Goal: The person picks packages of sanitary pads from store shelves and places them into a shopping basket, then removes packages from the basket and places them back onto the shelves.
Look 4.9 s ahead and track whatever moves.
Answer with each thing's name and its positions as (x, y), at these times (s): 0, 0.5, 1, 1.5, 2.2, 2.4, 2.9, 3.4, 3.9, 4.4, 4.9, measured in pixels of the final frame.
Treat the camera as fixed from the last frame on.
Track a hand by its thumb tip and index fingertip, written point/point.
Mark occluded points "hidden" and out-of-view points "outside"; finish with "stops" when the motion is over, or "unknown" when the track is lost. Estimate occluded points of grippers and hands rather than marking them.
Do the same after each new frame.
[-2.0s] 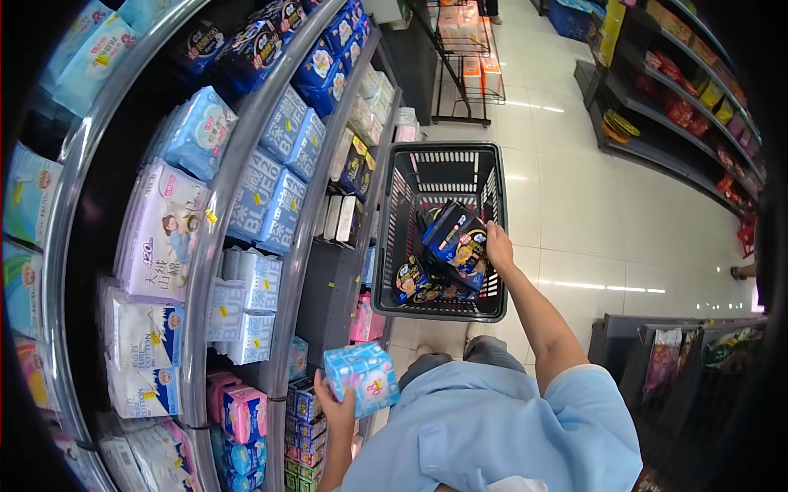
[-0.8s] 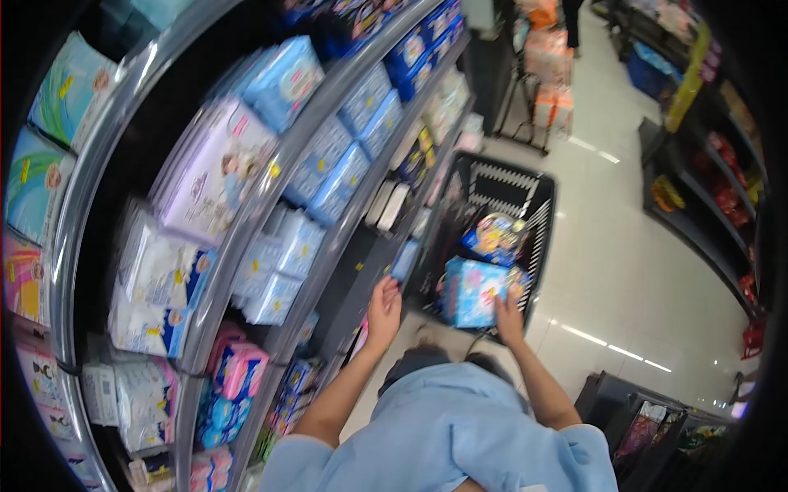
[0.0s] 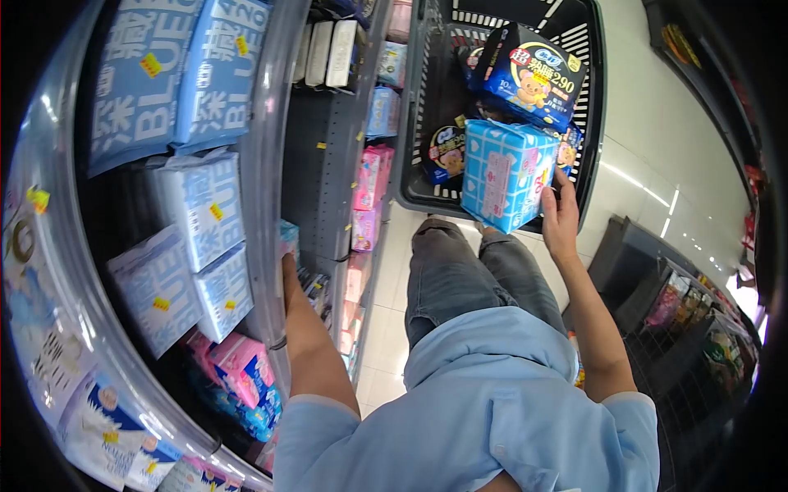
light blue checkered pad pack: (288, 240) (291, 243) (297, 245) (352, 258) (480, 157) (481, 154) (487, 153) (486, 144) (485, 162) (460, 179) (487, 230)
left hand: (292, 252)/(272, 253) (296, 254)/(276, 252) (310, 255)/(276, 258) (360, 283)/(324, 275) (489, 204)/(428, 149) (493, 203)/(435, 150) (506, 210)/(458, 146) (502, 192)/(429, 127) (417, 205)/(401, 188) (442, 212)/(445, 191) (373, 212)/(429, 202)
right hand: (545, 189)/(556, 168) (543, 189)/(556, 167) (542, 190)/(556, 167) (544, 192)/(557, 168) (558, 189)/(574, 166) (599, 183)/(586, 181) (572, 186)/(555, 210) (565, 191)/(549, 201) (524, 121)/(531, 86) (488, 130)/(485, 102) (548, 183)/(527, 126)

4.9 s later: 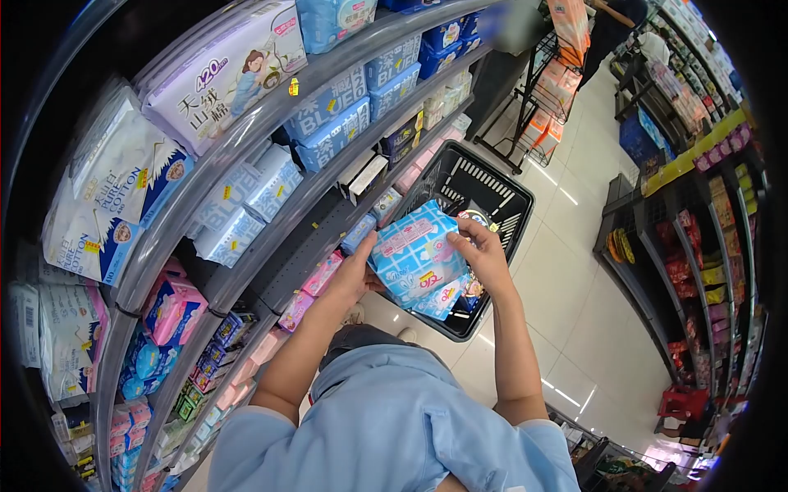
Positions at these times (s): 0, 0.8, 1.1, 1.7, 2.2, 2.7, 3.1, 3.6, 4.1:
light blue checkered pad pack: (417, 253) (369, 299) (338, 302) (292, 293) (288, 273) (322, 223) (334, 204) stops
left hand: (371, 232)/(389, 252) (365, 338)/(351, 261) (336, 333)/(316, 267) (295, 313)/(271, 272) (290, 290)/(267, 254) (328, 240)/(304, 208) (344, 213)/(322, 185) (344, 209)/(324, 183) (351, 202)/(326, 182)
right hand: (448, 240)/(448, 224) (372, 324)/(379, 260) (349, 327)/(353, 260) (407, 314)/(414, 285) (414, 306)/(419, 287) (411, 308)/(416, 290) (411, 312)/(417, 293) (413, 308)/(418, 291) (460, 277)/(474, 263)

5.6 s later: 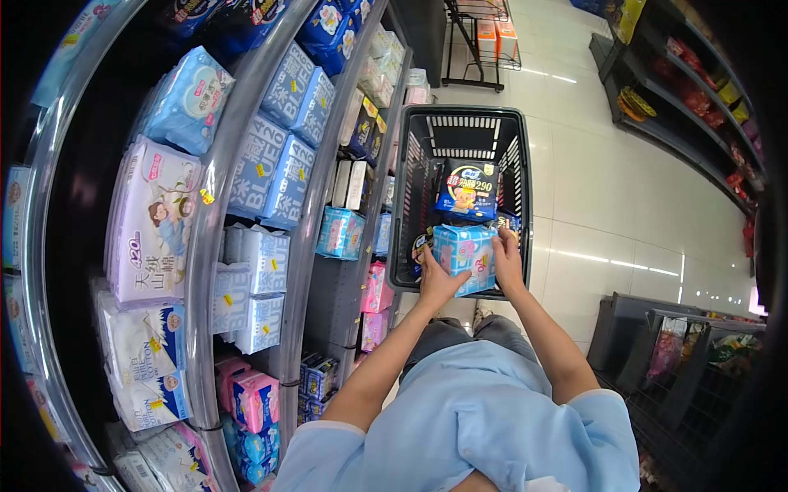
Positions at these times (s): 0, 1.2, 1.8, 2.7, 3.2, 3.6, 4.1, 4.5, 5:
light blue checkered pad pack: (465, 257) (317, 299) (310, 225) (314, 217) hidden hidden hidden hidden hidden
black and blue pad pack: (468, 189) (468, 189) (468, 189) (468, 189) (462, 187) (464, 195) (414, 350) (391, 372) (333, 315)
left hand: (470, 273)/(423, 246) (312, 298)/(297, 306) (318, 233)/(294, 231) (322, 223)/(304, 224) (353, 284)/(345, 275) (369, 303)/(357, 292) (383, 330)/(383, 303) (383, 375)/(370, 331) (341, 325)/(304, 315)
right hand: (494, 239)/(501, 229) (494, 268)/(500, 254) (497, 270)/(499, 255) (496, 265)/(500, 251) (472, 219)/(473, 158) (487, 222)/(480, 165) (454, 355)/(399, 338) (412, 374)/(370, 365) (443, 331)/(436, 298)

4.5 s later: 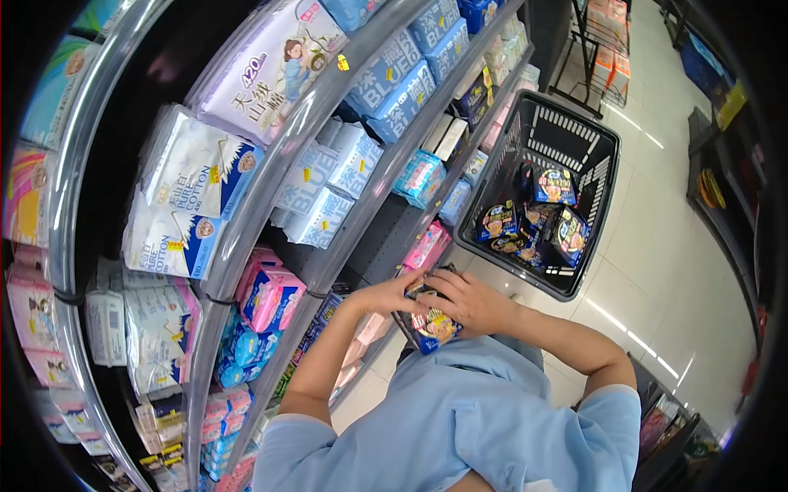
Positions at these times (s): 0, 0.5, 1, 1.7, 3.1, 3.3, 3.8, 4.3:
black and blue pad pack: (431, 317) (385, 248) (372, 255) (376, 252) hidden hidden (369, 256) (369, 256)
black and blue pad pack: (497, 221) (497, 221) (497, 221) (497, 221) (433, 188) (410, 220) (404, 219) (400, 215)
left hand: (424, 315)/(425, 270) (389, 260)/(358, 235) (376, 267)/(353, 239) (394, 264)/(377, 238) (433, 216)/(391, 178) (410, 249)/(373, 211) (411, 230)/(381, 205) (405, 224)/(380, 200)
right hand: (454, 325)/(421, 297) (496, 295)/(505, 258) (509, 299)/(525, 272) (525, 299)/(541, 274) (534, 297)/(543, 269) stops

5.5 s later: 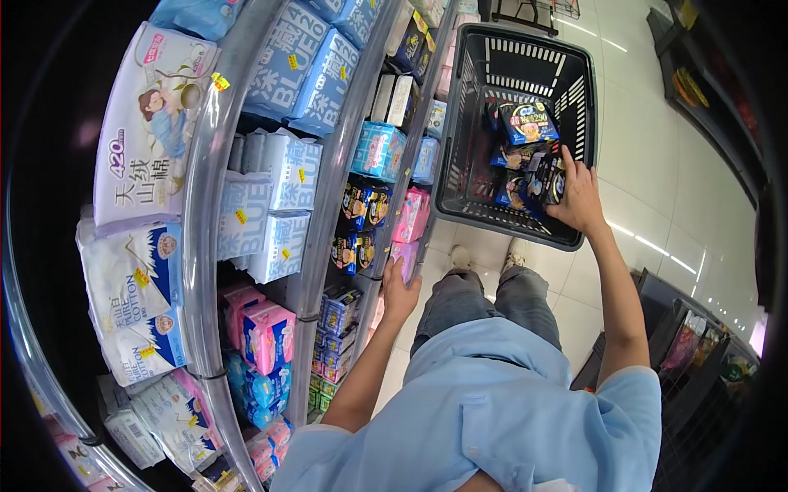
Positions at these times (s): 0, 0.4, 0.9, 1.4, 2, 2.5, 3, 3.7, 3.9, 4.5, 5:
black and blue pad pack: (545, 182) (499, 223) (422, 267) (386, 271) (397, 274) (433, 304) (446, 309) (390, 280) (374, 268) (361, 263) (353, 254)
left hand: (418, 278)/(399, 257) (432, 251)/(427, 231) (393, 264)/(413, 254) (374, 259)/(424, 263) (394, 262)/(433, 272) (389, 281)/(415, 275) (441, 339)/(408, 280) (402, 301)/(352, 272) (389, 290)/(342, 264) (379, 281)/(342, 254) (365, 270)/(333, 244)
right hand: (553, 208)/(568, 146) (523, 241)/(545, 179) (449, 319)/(443, 232) (434, 280)/(422, 222) (417, 297)/(420, 220) (449, 304)/(439, 269) (454, 314)/(434, 274) (424, 281)/(423, 249) (427, 276)/(430, 252) (440, 278)/(445, 264) (435, 272)/(439, 257)

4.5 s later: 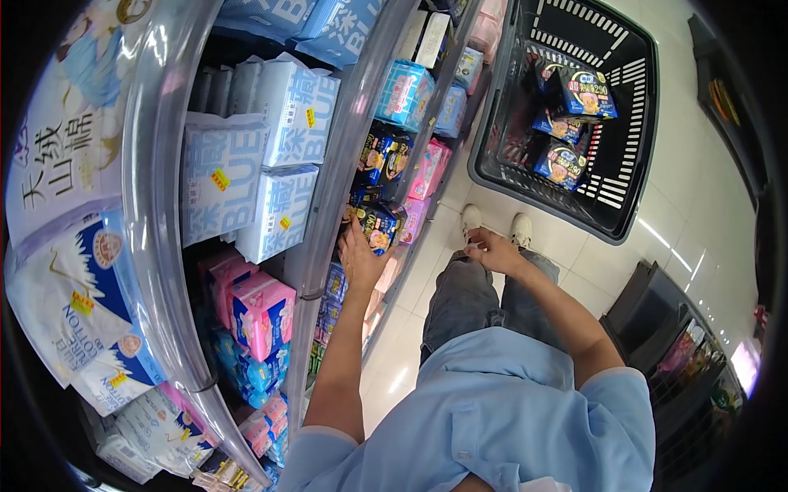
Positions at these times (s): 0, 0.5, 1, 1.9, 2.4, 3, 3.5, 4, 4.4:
black and blue pad pack: (374, 226) (364, 214) (367, 207) (365, 217) stops
black and blue pad pack: (585, 93) (585, 93) (583, 90) (569, 163) (465, 265) (446, 301) (441, 267) (393, 188) (379, 173)
left hand: (394, 248)/(352, 214) (378, 233)/(341, 202) (377, 231)/(345, 203) (479, 242)/(467, 216) (413, 277)/(443, 254) (409, 300)/(468, 300) (409, 276)/(423, 271) (361, 185)/(345, 171) (353, 145)/(353, 146)
right hand: (467, 252)/(472, 234) (465, 247)/(468, 227) (567, 96)/(616, 72) (580, 225)/(639, 162) (510, 340)/(535, 246) (512, 325)/(439, 290) (494, 288)/(433, 245) (416, 180)/(388, 164) (385, 165)/(366, 157)

